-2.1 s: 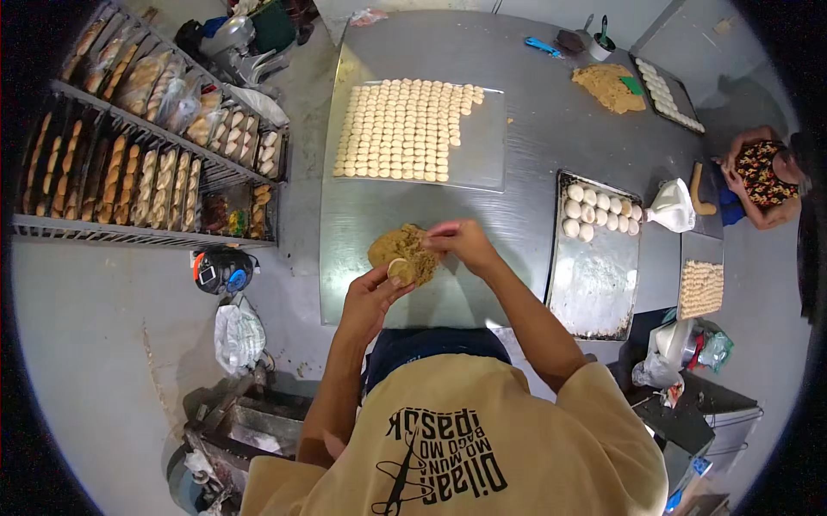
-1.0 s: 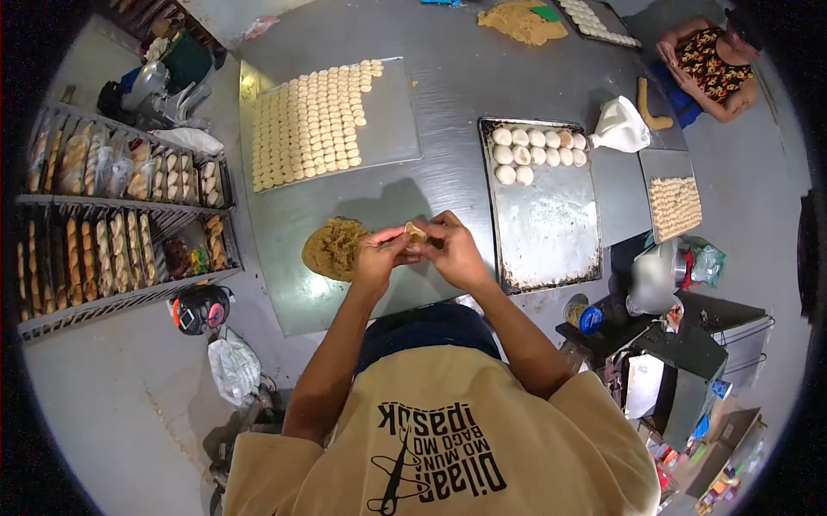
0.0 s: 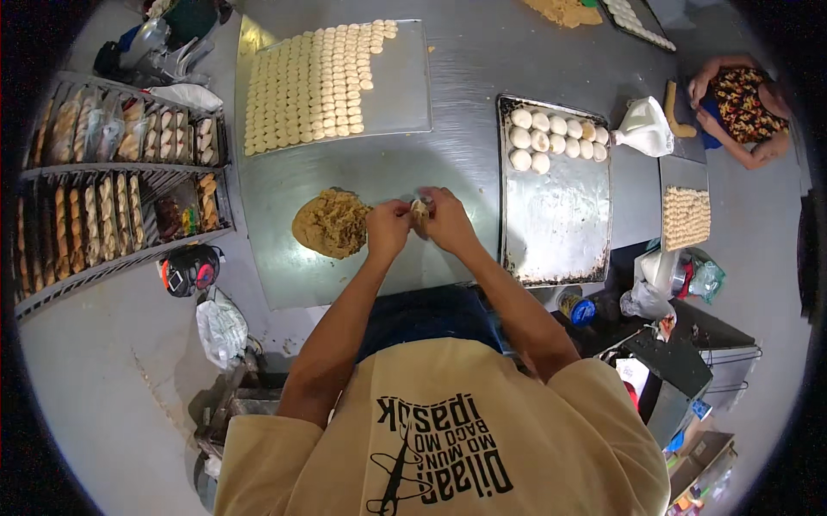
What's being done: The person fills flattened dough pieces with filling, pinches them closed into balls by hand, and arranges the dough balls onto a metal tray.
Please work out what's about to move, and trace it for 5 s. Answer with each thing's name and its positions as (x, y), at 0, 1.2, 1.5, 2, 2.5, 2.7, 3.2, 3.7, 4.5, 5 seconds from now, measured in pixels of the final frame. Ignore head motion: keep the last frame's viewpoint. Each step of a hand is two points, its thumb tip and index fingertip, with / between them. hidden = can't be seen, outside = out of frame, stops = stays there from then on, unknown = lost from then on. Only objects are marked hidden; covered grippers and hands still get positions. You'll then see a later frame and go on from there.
white dough piece: (419, 209) (418, 211) (421, 215) (418, 211) (415, 213) (415, 211) (538, 188) (566, 161) (558, 165) (558, 165)
white dough piece: hidden hidden hidden hidden hidden hidden hidden hidden (381, 55) (361, 84)
left hand: (412, 213)/(412, 208) (416, 225)/(419, 213) (413, 219)/(417, 209) (404, 229)/(416, 214) (358, 243)/(359, 234) (363, 246)/(366, 239) (441, 205)/(443, 200) (485, 200)/(486, 197) (357, 213)/(356, 205) (331, 162)/(341, 164)
right hand: (421, 213)/(423, 202) (430, 220)/(420, 190) (430, 219)/(425, 207) (433, 230)/(427, 213) (425, 166)/(449, 142) (434, 193)/(449, 170) (533, 197)/(534, 185) (570, 168)/(571, 163) (383, 60)/(380, 55) (375, 95)/(373, 84)

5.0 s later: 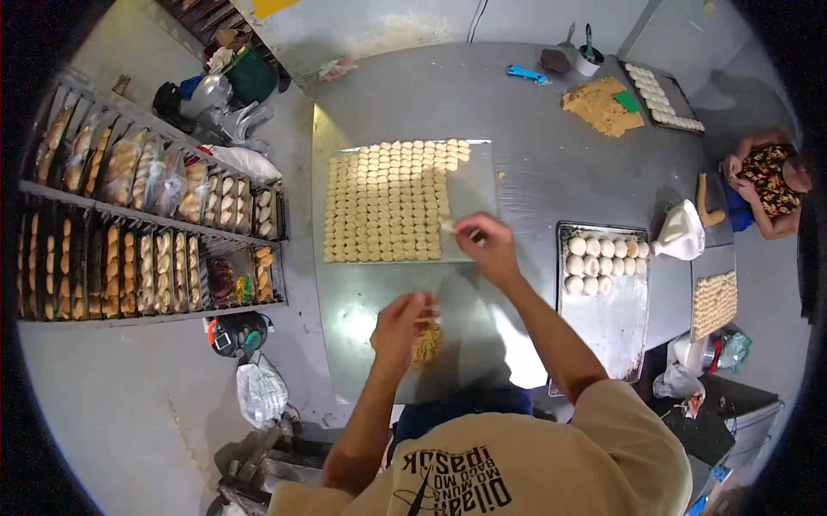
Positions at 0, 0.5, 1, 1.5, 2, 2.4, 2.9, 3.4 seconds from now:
white dough piece: (447, 226) (441, 323) (370, 354) (369, 365) (374, 367) (374, 359) (378, 357) (383, 361)
small lump of brown filling: hidden hidden hidden (438, 341) (431, 342) (460, 337) (460, 341) hidden
left hand: (420, 299)/(427, 299) (436, 328)/(451, 321) (369, 355)/(372, 346) (369, 364)/(374, 360) (375, 365)/(379, 364) (374, 358)/(379, 356) (380, 356)/(384, 355) (384, 360)/(389, 359)
right hand: (459, 237)/(459, 227) (451, 329)/(448, 313) (440, 347)/(430, 329) (438, 348)/(439, 336) (450, 350)/(431, 336) (463, 346)/(459, 334) (462, 349)/(456, 320) (469, 377)/(472, 353)

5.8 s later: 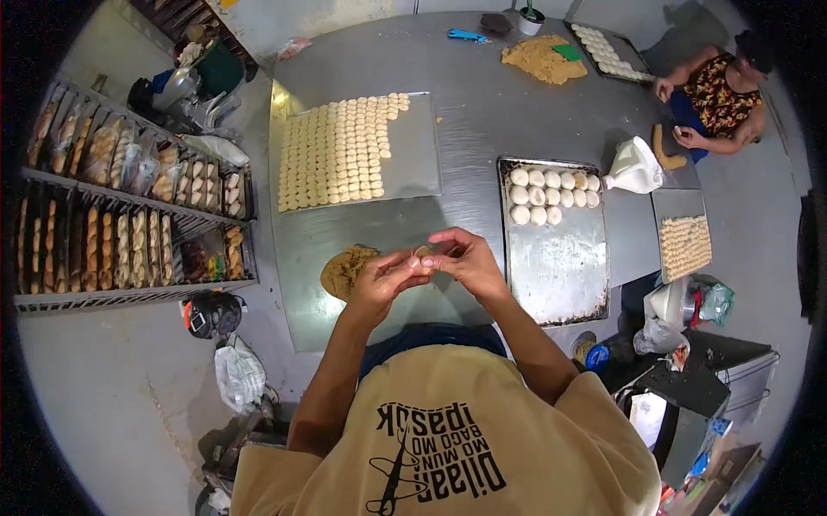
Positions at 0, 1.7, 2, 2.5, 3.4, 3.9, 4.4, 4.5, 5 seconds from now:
white dough piece: (421, 259) (355, 280) (386, 271) (422, 264) (431, 263) stops
small lump of brown filling: (423, 253) (362, 275) (389, 267) hidden hidden hidden hidden hidden hidden
left hand: (412, 259)/(425, 255) (355, 281)/(365, 268) (386, 277)/(395, 262) (419, 267)/(425, 257) (429, 259)/(432, 260) (429, 263)/(429, 259) (440, 272)/(437, 255) (440, 272)/(438, 255) (433, 271)/(438, 259)
right hand: (426, 259)/(428, 244) (375, 268)/(373, 265) (395, 277)/(393, 263) (424, 267)/(426, 254) (434, 263)/(436, 256) (436, 260)/(439, 254) (440, 264)/(438, 255) (442, 263)/(438, 251) (445, 271)/(435, 244)

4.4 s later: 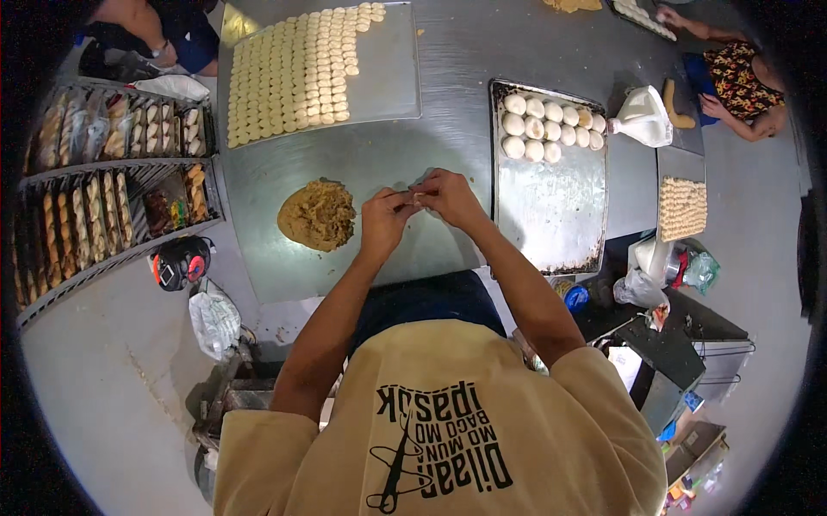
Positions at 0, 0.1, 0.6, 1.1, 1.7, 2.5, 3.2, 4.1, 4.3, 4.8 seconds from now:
white dough piece: (415, 199) (415, 200) (412, 201) (418, 203) (422, 203) (572, 155) hidden (568, 156) stops
white dough piece: hidden hidden hidden hidden hidden hidden hidden (369, 48) (357, 94) (318, 181)
left hand: (417, 210)/(414, 189) (417, 210)/(415, 190) (408, 208)/(415, 194) (385, 219)/(397, 199) (381, 234)/(382, 226) (488, 216)/(488, 212) (448, 216)/(449, 208) (330, 161)/(338, 158) (339, 101)/(358, 98) (311, 186)/(323, 174)
right hand: (418, 201)/(415, 190) (419, 199)/(415, 184) (423, 209)/(411, 179) (410, 164)/(420, 136) (423, 208)/(423, 176) (579, 166)/(583, 156) (539, 125)/(544, 120) (379, 53)/(379, 46) (372, 102)/(370, 84) (325, 182)/(328, 167)

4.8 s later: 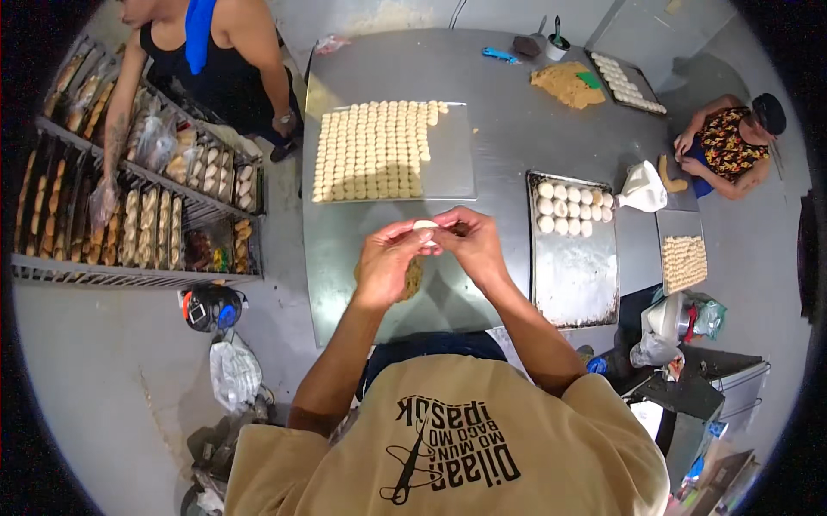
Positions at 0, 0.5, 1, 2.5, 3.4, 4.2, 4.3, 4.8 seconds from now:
white dough piece: (425, 230) (352, 309) (378, 297) (387, 296) (419, 277) (446, 265) (445, 262) (412, 269)
small lump of brown filling: hidden (411, 285) (433, 283) (469, 272) (483, 245) (450, 260) (448, 258) (414, 266)
left hand: (423, 231)/(431, 224) (353, 304)/(355, 303) (378, 293)/(381, 293) (387, 290)/(390, 290) (423, 280)/(422, 275) (438, 253)/(450, 252) (440, 254)/(447, 250) (445, 263)/(445, 250)
right hand: (430, 231)/(430, 222) (410, 301)/(409, 272) (428, 291)/(432, 281) (467, 255)/(464, 257) (491, 220)/(475, 230) (453, 268)/(447, 244) (454, 269)/(454, 235) (449, 261)/(445, 250)

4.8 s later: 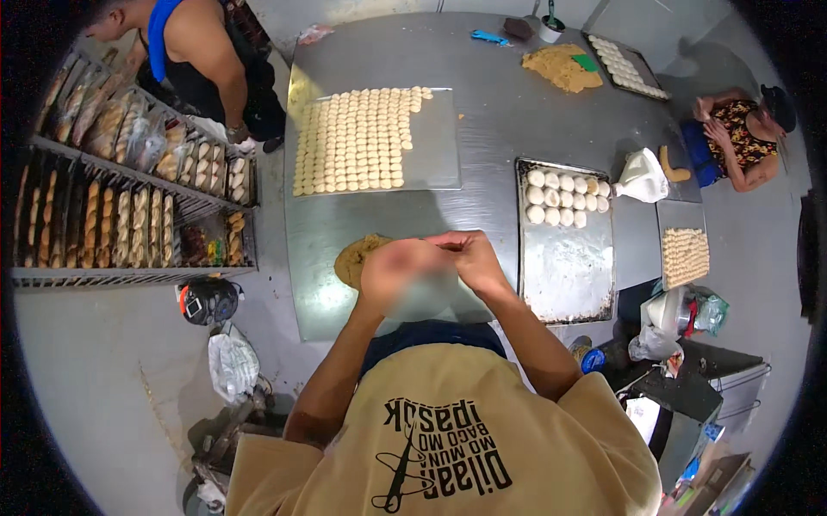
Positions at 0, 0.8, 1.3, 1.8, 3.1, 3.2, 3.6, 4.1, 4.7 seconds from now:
white dough piece: (387, 263) (341, 274) (415, 249) hidden (444, 246) stops
small lump of brown filling: (389, 260) (342, 273) (416, 245) hidden hidden hidden hidden hidden hidden
left hand: (420, 257)/(422, 243) (345, 273)/(346, 263) (415, 255)/(423, 240) (446, 254)/(449, 240) (446, 243)/(450, 240) (445, 242)/(447, 241) (441, 244)/(444, 245) (440, 250)/(442, 245) (447, 251)/(449, 239)
right hand: (423, 255)/(421, 243) (392, 255)/(391, 248) (420, 253)/(424, 232) (450, 253)/(446, 243) (445, 244)/(443, 234) (443, 246)/(443, 237) (446, 249)/(445, 241) (447, 245)/(447, 240) (453, 247)/(449, 237)

